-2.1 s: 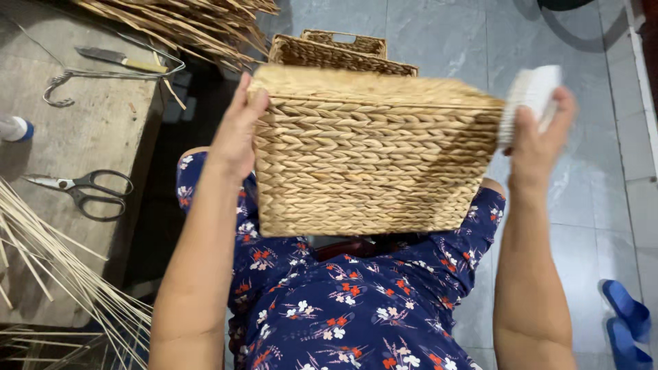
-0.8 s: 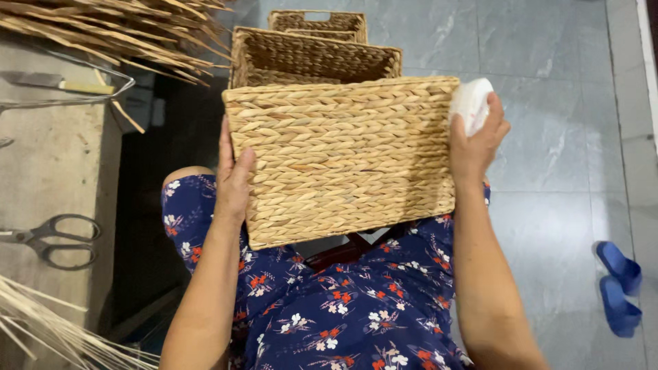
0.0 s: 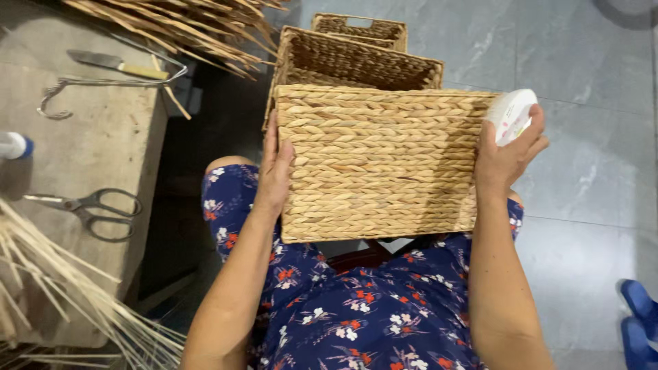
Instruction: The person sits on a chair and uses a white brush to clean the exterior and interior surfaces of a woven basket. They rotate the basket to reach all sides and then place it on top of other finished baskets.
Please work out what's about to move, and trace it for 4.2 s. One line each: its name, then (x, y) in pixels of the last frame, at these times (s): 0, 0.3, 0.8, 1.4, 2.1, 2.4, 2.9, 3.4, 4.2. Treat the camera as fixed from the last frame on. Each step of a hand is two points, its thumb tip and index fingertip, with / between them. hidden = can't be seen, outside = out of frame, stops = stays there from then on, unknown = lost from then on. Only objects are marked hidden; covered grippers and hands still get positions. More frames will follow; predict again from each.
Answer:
white scrub brush: (511, 115) (352, 114) (431, 134) (307, 177) (496, 195) (365, 213) (487, 212) (416, 181) (319, 214)
left hand: (289, 142)/(275, 113) (277, 138)/(276, 114) (276, 138)/(271, 114) (277, 136)/(277, 110) (287, 137)/(277, 112) (286, 138)/(278, 113) (286, 139)/(277, 113) (279, 135)/(274, 112) (270, 132)/(275, 110)
right hand: (480, 120)/(534, 101) (336, 132)/(375, 97) (415, 152)/(451, 121) (305, 197)/(328, 155) (471, 201)/(518, 184) (360, 234)/(384, 200) (464, 218)/(508, 200) (406, 196)/(433, 167) (317, 232)/(329, 195)

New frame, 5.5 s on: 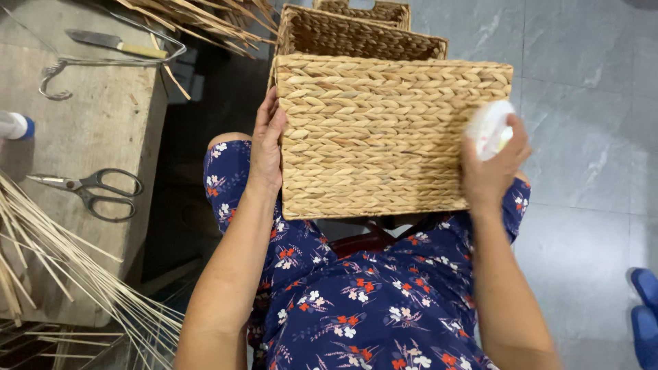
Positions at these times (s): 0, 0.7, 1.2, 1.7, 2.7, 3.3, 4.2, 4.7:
white scrub brush: (490, 129) (494, 89) (344, 86) (461, 131) (473, 191) (369, 166) (451, 91) (513, 121)
left hand: (281, 110)/(280, 88) (283, 111)/(281, 88) (270, 110)/(279, 89) (275, 110)/(276, 88) (280, 111)/(281, 90) (276, 113)/(278, 94) (276, 114)/(279, 96) (268, 108)/(297, 109)
right hand: (461, 138)/(507, 117) (467, 100)/(512, 75) (330, 107)/(366, 67) (438, 144)/(475, 118) (450, 204)/(484, 180) (363, 189)/(380, 151) (430, 109)/(467, 78) (522, 120)/(527, 112)

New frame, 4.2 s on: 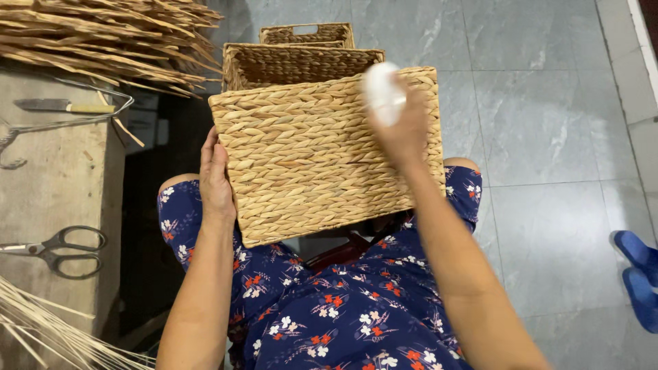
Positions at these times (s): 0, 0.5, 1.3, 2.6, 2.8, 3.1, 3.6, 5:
large woven basket: (332, 154) (331, 155) (337, 151) (339, 124) (337, 124) (339, 120) (341, 122) (344, 126)
white scrub brush: (383, 94) (454, 110) (496, 116) (471, 119) (500, 114) (273, 170) (368, 156) (327, 175)
left hand: (217, 144)/(220, 126) (212, 139)/(245, 134) (171, 154)/(191, 141) (226, 153)/(223, 146) (222, 156)/(220, 148) (219, 157)/(219, 149) (219, 160)/(219, 150) (226, 155)/(225, 146)
right hand: (369, 114)/(396, 79) (462, 108)/(466, 100) (498, 133)/(474, 111) (484, 117)/(474, 107) (476, 133)/(507, 112) (274, 183)/(289, 159) (364, 165)/(383, 158) (322, 190)/(336, 166)

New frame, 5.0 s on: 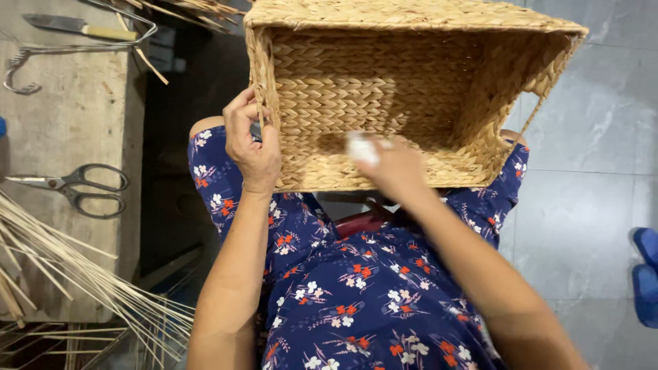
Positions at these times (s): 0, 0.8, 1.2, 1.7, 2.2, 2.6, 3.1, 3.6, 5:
white scrub brush: (362, 149) (343, 154) (399, 152) (384, 152) (320, 154) (408, 143) (306, 65) (428, 62) (352, 106)
right hand: (356, 166)/(372, 140) (341, 171)/(350, 143) (392, 164)/(406, 137) (380, 166)/(389, 138) (317, 169)/(332, 146) (404, 152)/(422, 133) (316, 91)/(337, 54) (411, 78)/(447, 63) (349, 139)/(376, 116)

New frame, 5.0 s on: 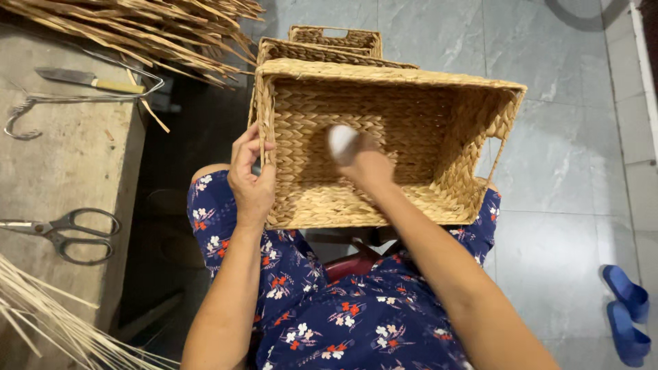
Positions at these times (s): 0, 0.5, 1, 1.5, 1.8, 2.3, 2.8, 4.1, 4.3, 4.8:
large woven basket: (382, 144) (384, 143) (385, 145) (382, 140) (383, 139) (385, 144) (389, 140) (390, 142) (394, 145) (395, 139)
white scrub brush: (343, 143) (367, 153) (419, 146) (380, 120) (422, 108) (289, 134) (292, 103) (279, 119) (290, 125) (295, 116)
left hand: (267, 162)/(272, 146) (273, 157)/(276, 144) (271, 161)/(276, 146) (269, 161)/(273, 145) (269, 162)/(274, 145) (268, 162)/(273, 144) (271, 154)/(270, 138) (258, 143)/(260, 138) (255, 144)/(262, 141) (258, 146)/(263, 147)
right hand: (340, 172)/(366, 153) (359, 179)/(391, 156) (403, 166)/(430, 159) (374, 142)/(408, 119) (400, 120)/(432, 120) (294, 161)/(313, 122) (300, 104)/(287, 109) (285, 116)/(291, 105) (289, 121)/(293, 114) (295, 122)/(291, 129)

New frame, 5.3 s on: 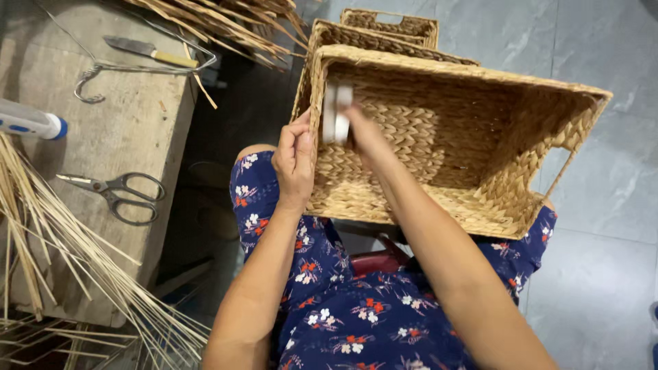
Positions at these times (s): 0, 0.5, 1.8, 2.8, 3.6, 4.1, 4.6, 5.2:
large woven basket: (448, 142) (443, 147) (431, 150) (427, 125) (413, 104) (411, 107) (418, 114) (427, 121)
white scrub brush: (336, 113) (330, 172) (352, 171) (606, 142) (441, 210) (440, 210) (410, 191) (406, 163)
left hand: (305, 136)/(309, 132) (306, 135)/(311, 131) (320, 142)/(310, 133) (298, 111)/(314, 57) unknown
right hand: (343, 111)/(338, 117) (324, 166)/(331, 151) (348, 190)/(365, 166) (575, 176)/(616, 143) (431, 229)/(461, 196) (428, 231)/(461, 199) (402, 215)/(434, 171) (398, 174)/(418, 156)

